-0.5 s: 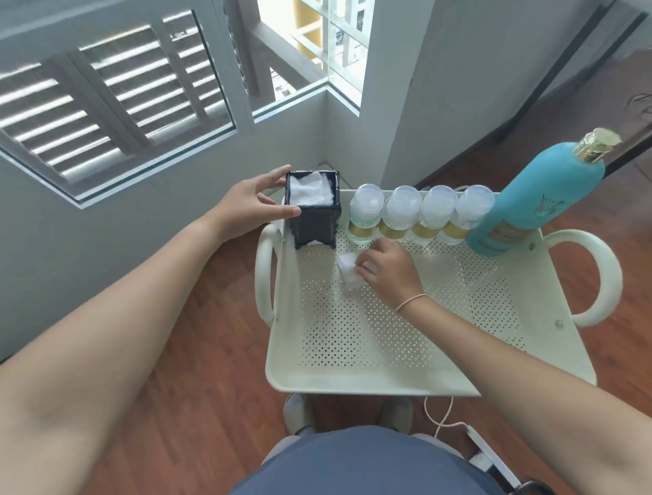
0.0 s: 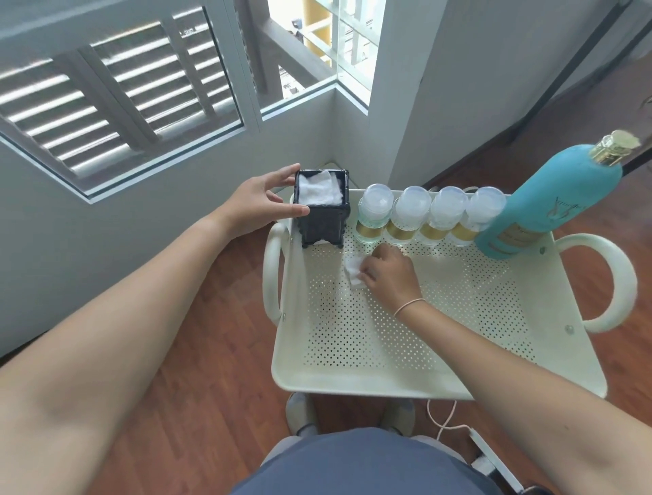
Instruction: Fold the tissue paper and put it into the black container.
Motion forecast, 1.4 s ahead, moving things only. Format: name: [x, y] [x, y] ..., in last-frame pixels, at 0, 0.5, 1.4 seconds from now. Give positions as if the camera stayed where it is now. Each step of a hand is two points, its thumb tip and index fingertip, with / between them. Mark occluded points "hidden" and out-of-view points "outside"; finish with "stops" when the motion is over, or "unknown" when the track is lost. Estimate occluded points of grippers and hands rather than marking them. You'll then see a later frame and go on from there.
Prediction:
white folded tissue paper: [356, 270] [322, 185] [309, 191]
right hand: [360, 272]/[366, 274] [328, 179]/[333, 182] [312, 181]/[309, 185]

